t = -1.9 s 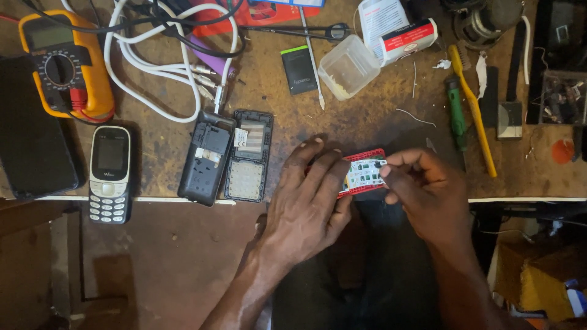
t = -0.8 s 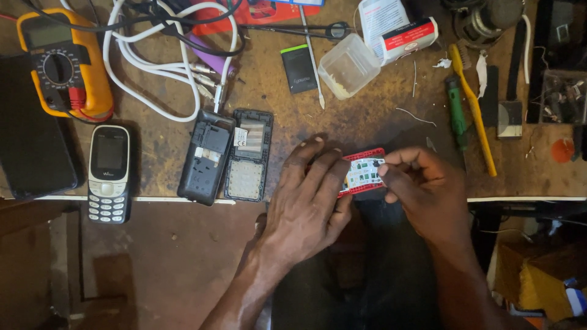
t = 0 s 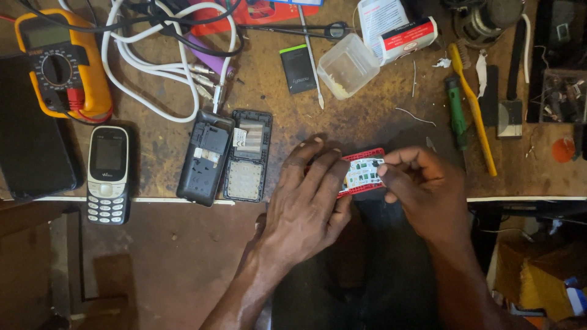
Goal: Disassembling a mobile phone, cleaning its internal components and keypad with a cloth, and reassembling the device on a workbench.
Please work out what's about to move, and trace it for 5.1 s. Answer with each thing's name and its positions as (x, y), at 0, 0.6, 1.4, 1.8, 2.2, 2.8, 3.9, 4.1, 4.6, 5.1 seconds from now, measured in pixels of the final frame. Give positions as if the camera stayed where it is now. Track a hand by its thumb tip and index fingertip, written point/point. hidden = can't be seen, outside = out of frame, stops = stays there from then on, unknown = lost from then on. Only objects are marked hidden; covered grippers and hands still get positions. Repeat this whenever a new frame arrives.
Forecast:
left hand: (348, 194)/(349, 162) (348, 193)/(349, 161) (347, 193)/(349, 161) (347, 194)/(351, 165) (345, 194)/(355, 171) stops
right hand: (385, 168)/(386, 161) (385, 169)/(387, 163) (384, 170)/(387, 164) (384, 170)/(387, 163) (382, 169)/(385, 165) (382, 168)/(385, 162) (405, 173)/(399, 163) (397, 177)/(390, 165) (393, 184)/(388, 172) (395, 183)/(387, 174)

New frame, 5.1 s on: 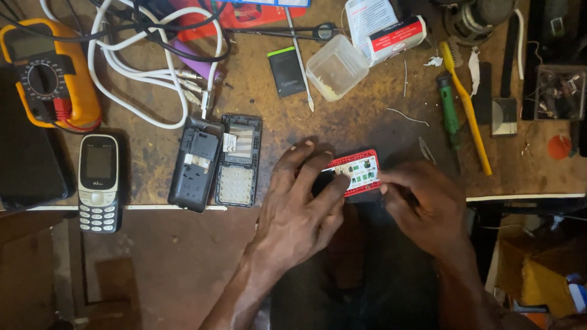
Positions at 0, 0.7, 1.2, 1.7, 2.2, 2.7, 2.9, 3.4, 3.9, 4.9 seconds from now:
left hand: (341, 198)/(343, 177) (339, 200)/(344, 178) (340, 198)/(344, 176) (339, 196)/(344, 176) (336, 201)/(343, 179) (340, 200)/(343, 180) (338, 199)/(344, 180) (340, 198)/(339, 165) (341, 198)/(339, 165) (336, 198)/(350, 171)
right hand: (387, 185)/(379, 177) (387, 184)/(381, 175) (385, 184)/(378, 168) (388, 179)/(369, 163) (387, 175)/(380, 160) (378, 179)/(379, 160) (372, 174)/(380, 152) (356, 180)/(377, 153) (356, 181)/(375, 151) (375, 158)/(375, 152)

